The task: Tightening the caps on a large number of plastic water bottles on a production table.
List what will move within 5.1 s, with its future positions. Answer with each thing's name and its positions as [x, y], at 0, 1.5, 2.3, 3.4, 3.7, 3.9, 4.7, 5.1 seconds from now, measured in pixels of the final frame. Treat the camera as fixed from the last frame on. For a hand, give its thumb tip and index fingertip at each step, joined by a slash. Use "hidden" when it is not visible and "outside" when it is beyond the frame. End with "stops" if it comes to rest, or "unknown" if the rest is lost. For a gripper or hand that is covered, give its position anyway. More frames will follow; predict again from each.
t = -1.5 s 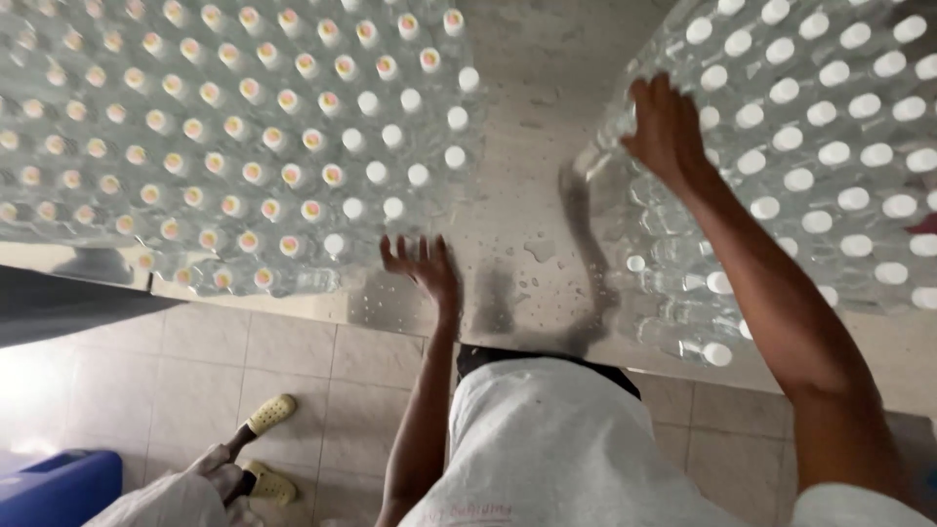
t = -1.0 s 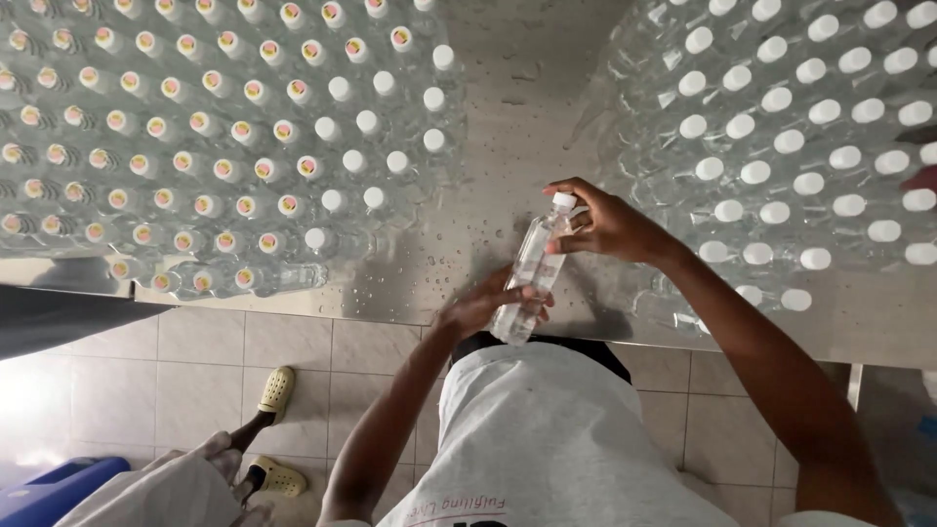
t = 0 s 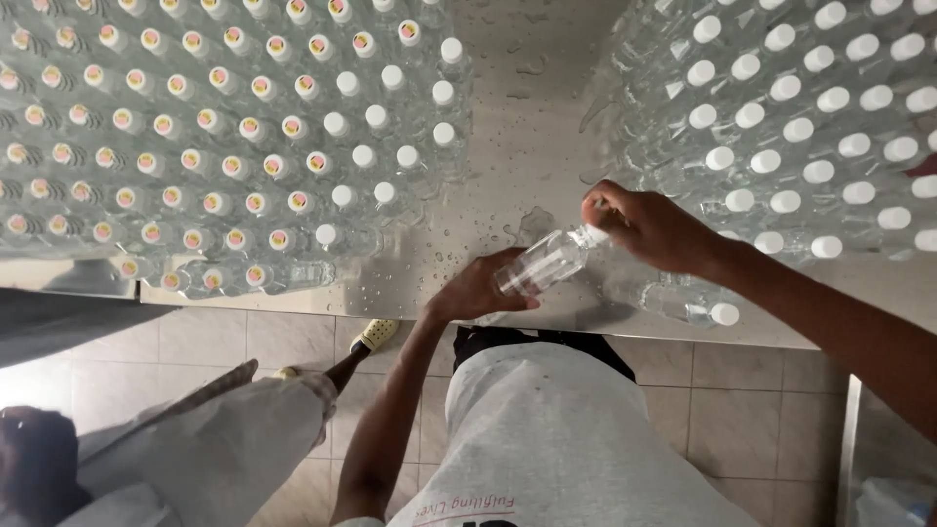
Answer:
clear water bottle with white cap: [545, 263] [555, 282] [394, 260] [384, 236] stops
clear water bottle with white cap: hidden hidden hidden [566, 224] [574, 240] [571, 236] [562, 252] [552, 283]
left hand: [532, 302]/[539, 252] [432, 318]/[461, 296] [427, 252]/[369, 256] [577, 275]/[560, 211] [580, 258]/[578, 246] [576, 251]/[579, 241] [557, 292]/[574, 260] [556, 312]/[561, 276]
right hand: [588, 223]/[594, 227] [595, 256]/[606, 241] [623, 173]/[631, 185] [579, 241]/[578, 161] [585, 221]/[581, 172] [591, 204]/[581, 166] [605, 217]/[614, 206] [607, 221]/[634, 245]

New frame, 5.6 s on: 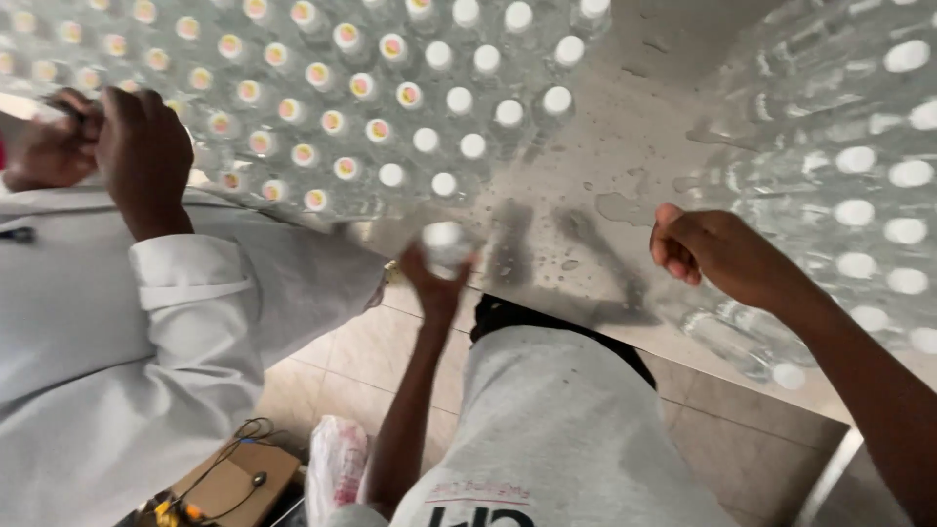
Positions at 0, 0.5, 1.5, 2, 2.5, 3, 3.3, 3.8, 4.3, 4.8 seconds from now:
clear water bottle with white cap: [444, 252] [385, 207] stops
clear water bottle with white cap: hidden [844, 80] [618, 129] [626, 206] [608, 232] [619, 246] [643, 257] [674, 261] [655, 244] [624, 287]
left hand: [471, 260]/[417, 242] [403, 200]/[350, 220] [628, 160]/[590, 108] [611, 244]/[607, 216] [606, 245]/[599, 239] [588, 278]/[600, 252] [600, 289]/[609, 256] [640, 289]/[634, 264] [635, 266]/[631, 255] [603, 311]/[618, 293]
right hand: [665, 217]/[667, 273] [840, 70]/[915, 28] [621, 172]/[640, 133] [677, 185]/[694, 138] [659, 187]/[643, 164] [659, 234]/[671, 220] [684, 234]/[705, 256] [741, 222]/[736, 218] [708, 214]/[690, 172] [687, 264]/[704, 254]

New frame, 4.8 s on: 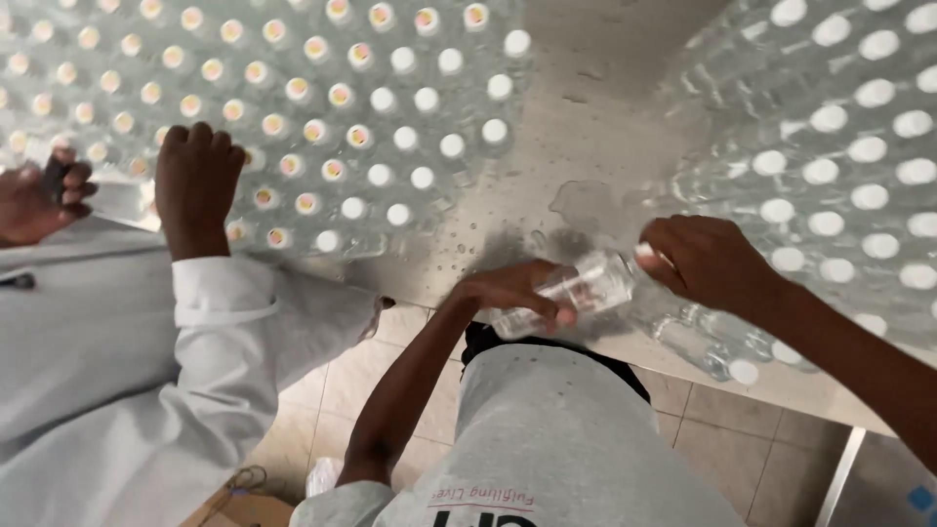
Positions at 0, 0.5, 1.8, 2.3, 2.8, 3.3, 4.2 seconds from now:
clear water bottle with white cap: [571, 293] [559, 278] [391, 244] stops
clear water bottle with white cap: hidden hidden [610, 253] [574, 249] [579, 254] [598, 277] [602, 271]
left hand: [566, 320]/[581, 303] [543, 320]/[537, 266] [563, 308]/[538, 235] [585, 253]/[589, 242] [584, 270]/[596, 245] [593, 311]/[617, 266] [568, 297]/[588, 242]
right hand: [641, 269]/[658, 259] [609, 260]/[623, 263] [630, 273]/[652, 199] [600, 223]/[602, 173] [639, 200]/[625, 188] [655, 231]/[663, 219] [636, 236]/[663, 275]

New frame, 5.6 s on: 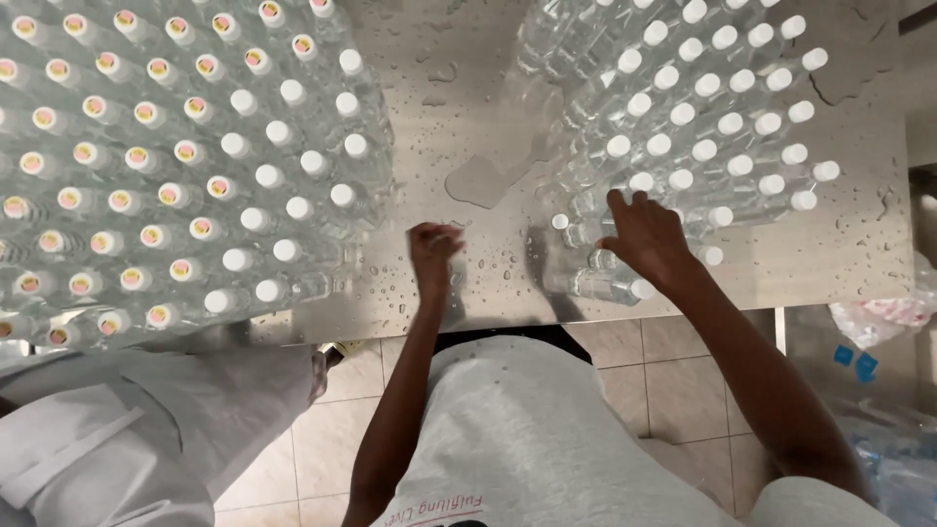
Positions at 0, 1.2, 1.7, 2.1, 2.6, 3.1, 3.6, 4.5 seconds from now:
clear water bottle with white cap: [606, 230] [465, 246] [485, 241] [456, 279] [448, 320] [463, 272] [366, 246] [362, 240]
clear water bottle with white cap: hidden hidden hidden hidden hidden hidden [600, 153] [500, 234]
left hand: [456, 235]/[433, 227] [481, 248]/[487, 235] [490, 275]/[484, 222] [454, 312]/[487, 258] [448, 335]/[493, 312] [463, 300]/[444, 254] [393, 237]/[330, 239] [512, 278]/[503, 215]
right hand: [605, 243]/[614, 205] [498, 209]/[481, 176] [510, 192]/[556, 226] [519, 266]/[502, 240] [512, 317]/[516, 277] [496, 258]/[511, 264] [597, 165]/[614, 130] [524, 220]/[514, 155]

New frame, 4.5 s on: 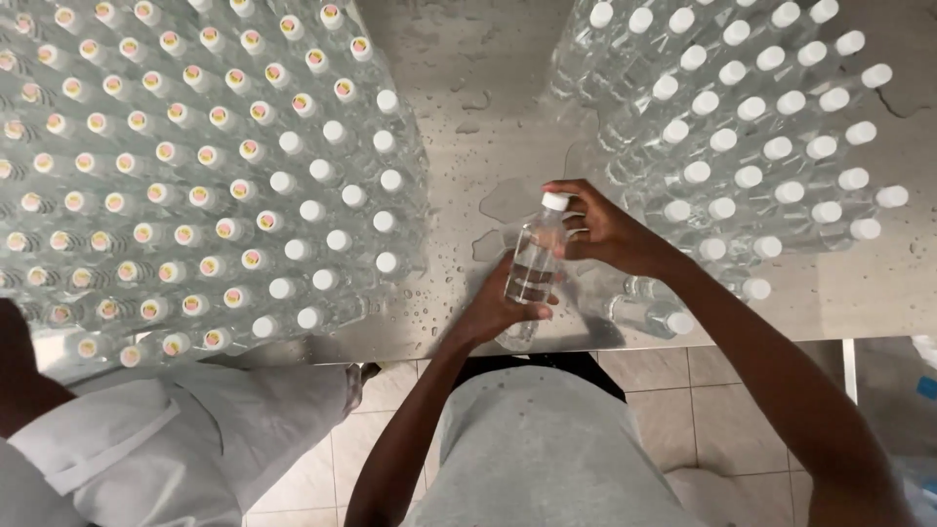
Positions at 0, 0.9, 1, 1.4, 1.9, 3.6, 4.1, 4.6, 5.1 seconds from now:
clear water bottle with white cap: [534, 266] [537, 277] [543, 276] [512, 328] [524, 304] hidden hidden hidden [353, 293]
small white bottle cap: [588, 239] [588, 239] [588, 239] hidden hidden [849, 365] outside hidden hidden
clear water bottle with white cap: hidden hidden hidden hidden hidden [757, 341] [757, 341] [757, 341] [662, 325]
left hand: [546, 311]/[537, 246] [547, 311]/[544, 259] [549, 311]/[545, 261] [495, 354]/[535, 328] [494, 332]/[506, 282] unknown
right hand: [558, 255]/[549, 190] [559, 215]/[583, 233] [560, 211]/[594, 237] [572, 303]/[560, 272] [572, 283]/[574, 274] [834, 357]/[845, 360] outside outside [776, 309]/[767, 303]

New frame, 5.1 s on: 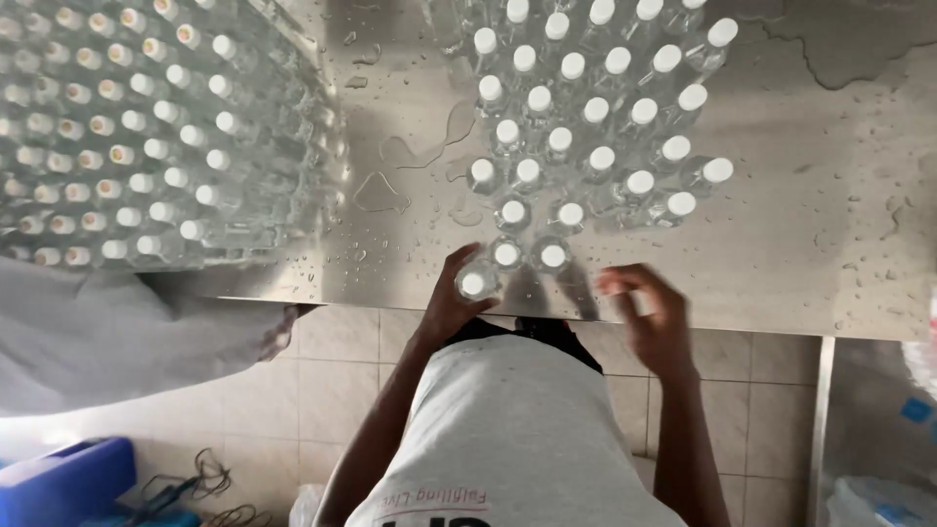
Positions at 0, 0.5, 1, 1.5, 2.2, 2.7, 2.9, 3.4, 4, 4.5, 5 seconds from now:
clear water bottle with white cap: [476, 283] [300, 228] [270, 268] [269, 264] [325, 270] [213, 266] [188, 275] [200, 251] stops
clear water bottle with white cap: hidden hidden hidden hidden hidden hidden hidden [454, 6] [361, 188] [394, 188] [391, 195]
left hand: [500, 305]/[475, 243] [379, 236]/[386, 214] [354, 303]/[388, 274] [347, 301]/[397, 283] [372, 298]/[399, 255] [301, 268]/[250, 256] [260, 269]/[212, 278] [269, 260]/[203, 276] [369, 211]/[389, 169] [395, 182]/[421, 182] [391, 203]/[419, 185]
right hand: [614, 281]/[607, 274] [442, 254]/[431, 241] [380, 255]/[370, 239] [379, 258]/[363, 221] [403, 209]/[438, 235] [391, 173]/[411, 202] [450, 100]/[469, 106] [453, 4]/outside [361, 169]/[372, 100] [421, 127]/[415, 102] [422, 125]/[443, 142]

